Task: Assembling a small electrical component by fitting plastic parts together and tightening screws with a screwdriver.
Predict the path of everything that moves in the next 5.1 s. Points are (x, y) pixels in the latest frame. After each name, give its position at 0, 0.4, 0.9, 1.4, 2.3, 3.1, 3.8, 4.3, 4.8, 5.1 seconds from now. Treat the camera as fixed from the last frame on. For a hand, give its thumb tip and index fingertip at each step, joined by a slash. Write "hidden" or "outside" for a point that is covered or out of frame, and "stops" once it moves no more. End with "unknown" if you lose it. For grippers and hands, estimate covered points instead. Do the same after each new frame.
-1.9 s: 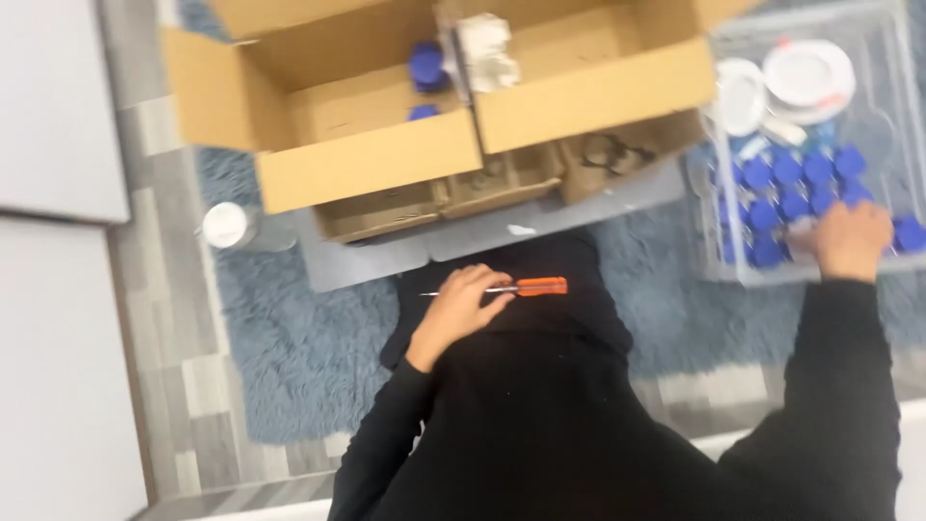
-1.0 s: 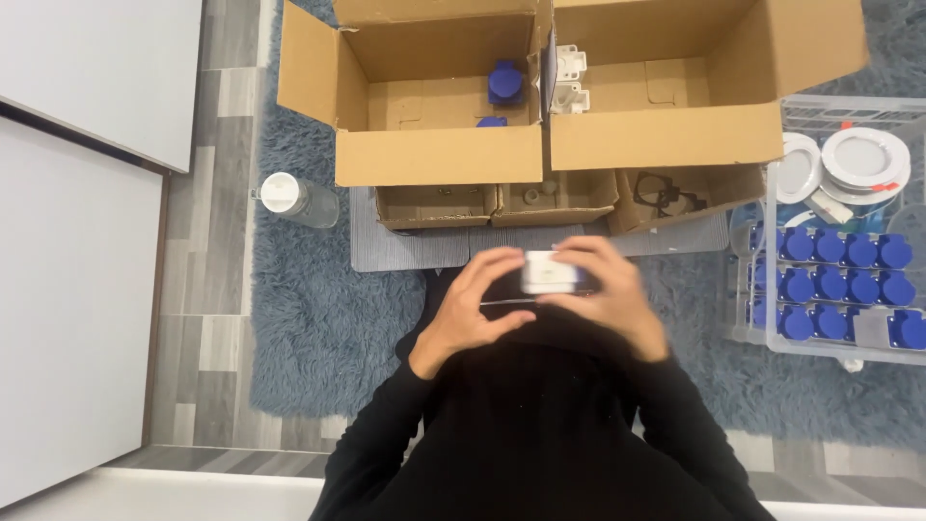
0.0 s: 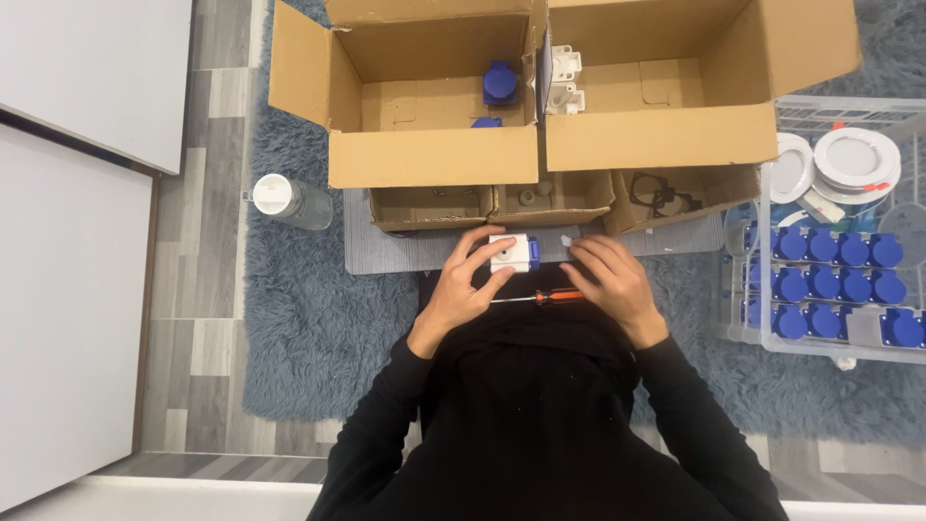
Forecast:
orange-handled screwdriver: (531, 298) (531, 298) (531, 298) (531, 298) (531, 298) (531, 298) (531, 298) (536, 302) (551, 304) (618, 297)
left hand: (512, 269)/(515, 240) (507, 261)/(517, 245) (517, 261)/(517, 244) (518, 258)/(506, 243) (502, 260)/(520, 243) (526, 252)/(523, 237) (538, 236)/(537, 229) (536, 272)/(530, 248) stops
right hand: (564, 261)/(571, 246) (513, 276)/(525, 236) (515, 275)/(526, 238) (514, 275)/(525, 237) (519, 275)/(527, 238) (519, 274)/(528, 237) (521, 274)/(531, 240) (557, 318)/(555, 298) (587, 319)/(585, 301) (671, 297)/(668, 283)

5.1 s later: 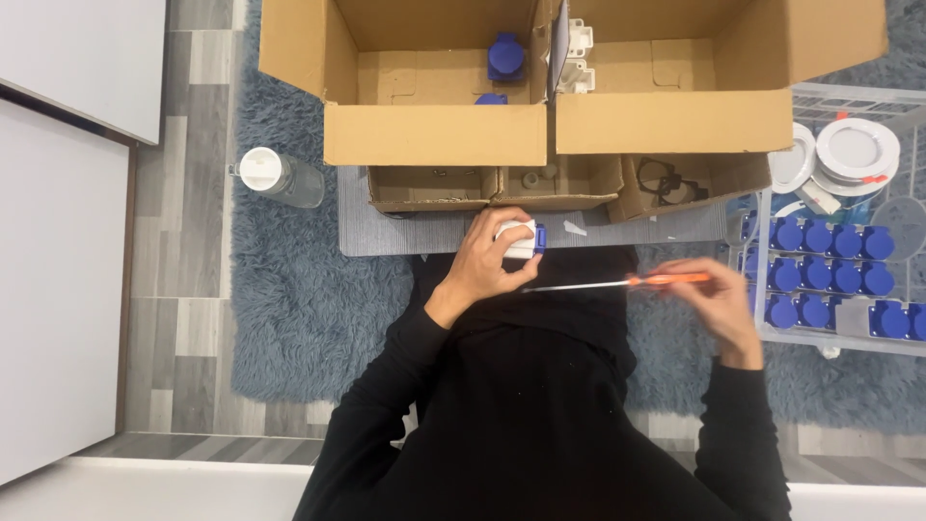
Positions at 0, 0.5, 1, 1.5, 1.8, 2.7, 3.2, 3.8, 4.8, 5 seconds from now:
orange-handled screwdriver: (619, 284) (639, 265) (639, 262) (637, 268) (634, 264) (629, 255) stops
right hand: (670, 284)/(667, 270) (702, 272)/(700, 261) (697, 270)/(692, 260) (690, 263)/(678, 270) (679, 272)/(676, 261) (673, 272)/(684, 256) (678, 258)/(679, 244) (681, 265)/(688, 248) (680, 253)/(676, 241) (681, 271)/(691, 251)

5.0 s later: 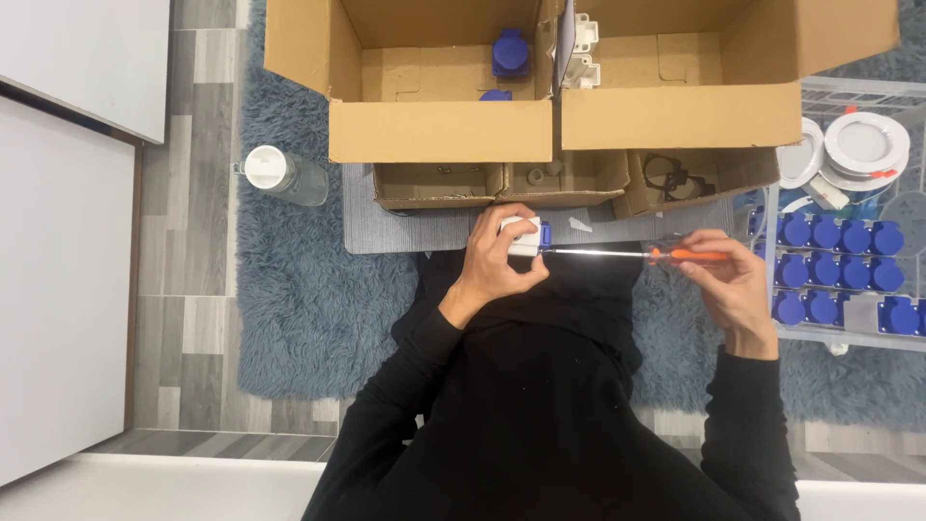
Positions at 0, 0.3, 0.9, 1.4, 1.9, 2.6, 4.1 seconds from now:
orange-handled screwdriver: (638, 253) (639, 259) (641, 260) (641, 261) (641, 260) (640, 263) (658, 249)
right hand: (686, 272)/(696, 253) (689, 249)/(681, 247) (688, 256)/(685, 248) (696, 255)/(680, 248) (687, 280)/(689, 264) (688, 276)/(686, 258) (713, 275)/(707, 249)

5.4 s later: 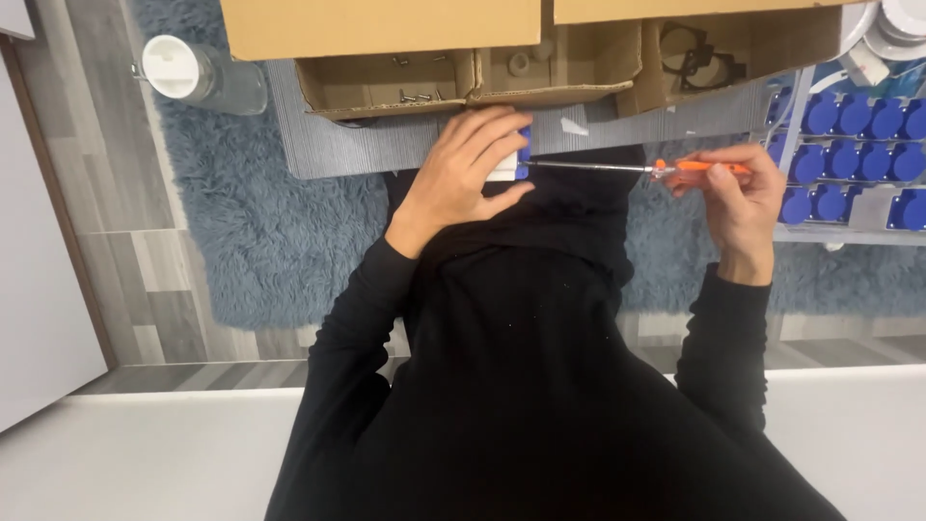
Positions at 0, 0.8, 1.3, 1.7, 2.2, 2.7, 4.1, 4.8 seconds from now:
right hand: (711, 170)/(712, 161) (685, 169)/(684, 152) (693, 149)/(676, 144) (684, 174)/(686, 143) (685, 174)/(692, 151) (695, 157)/(688, 147) (684, 175)/(700, 149) (686, 178)/(707, 153)

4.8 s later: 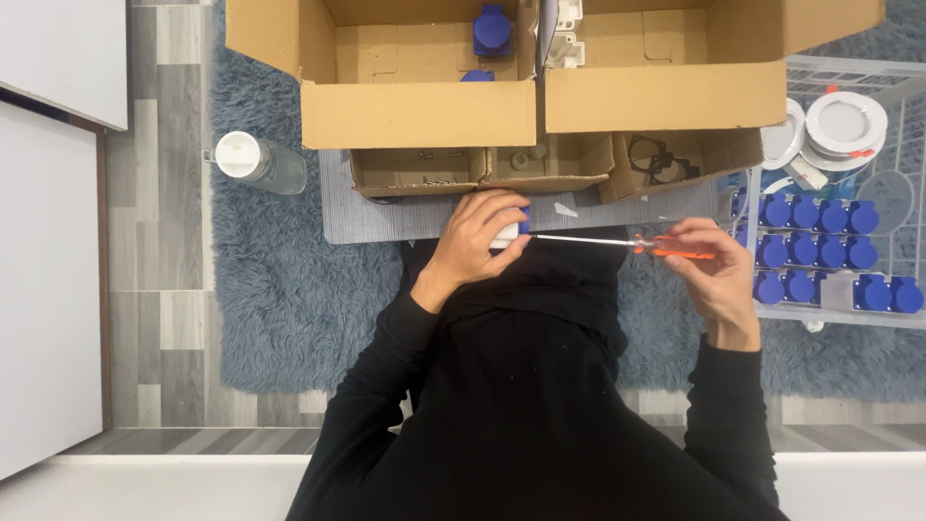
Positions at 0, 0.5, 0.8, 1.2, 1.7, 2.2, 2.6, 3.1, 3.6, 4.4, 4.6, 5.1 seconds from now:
orange-handled screwdriver: (625, 243) (626, 243) (624, 248) (627, 245) (635, 242) (643, 245) (659, 309) (641, 431) (604, 436) (602, 440) (590, 439) (651, 276)
left hand: (529, 239)/(527, 217) (523, 239)/(527, 217) (522, 239)/(527, 217) (525, 238)/(529, 219) (530, 231)/(535, 220) (455, 181)/(447, 177) (532, 253)/(527, 210) (527, 248)/(524, 203) (517, 241)/(528, 203) (526, 237)/(526, 221) stops
right hand: (664, 256)/(679, 236) (663, 251)/(674, 234) (680, 235)/(661, 235) (666, 254)/(672, 243) (686, 261)/(693, 246) (692, 263)/(701, 249) (690, 318)/(728, 265) (800, 475)/(645, 464) (739, 487)/(602, 467) (632, 448)/(627, 467) (609, 452)/(618, 471) (732, 249)/(749, 237)

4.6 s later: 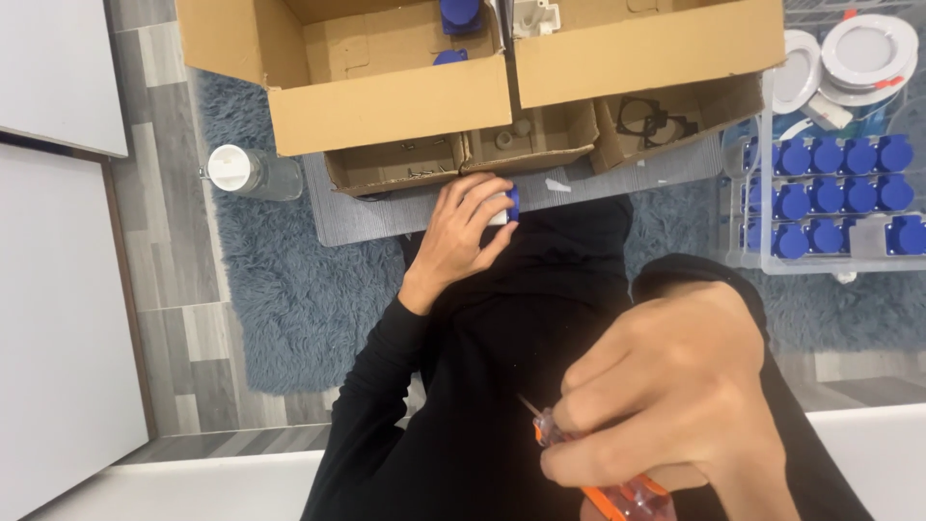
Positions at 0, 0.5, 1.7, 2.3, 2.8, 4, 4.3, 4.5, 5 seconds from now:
orange-handled screwdriver: (561, 437) (646, 252) (628, 207) (626, 205) (617, 213) (618, 208) (619, 215) stops
left hand: (512, 222)/(510, 200) (511, 221)/(511, 205) (518, 228)/(522, 209) (518, 228)/(526, 208) (515, 228)/(525, 207) (516, 216)/(528, 196) (511, 224)/(526, 205) stops
right hand: (582, 449)/(589, 470) (729, 216)/(748, 201) (708, 191)/(719, 186) (700, 189)/(700, 181) (668, 215)/(670, 198) (663, 222)/(669, 185) (666, 205)/(671, 189) (661, 210)/(674, 181) (662, 198)/(659, 195)

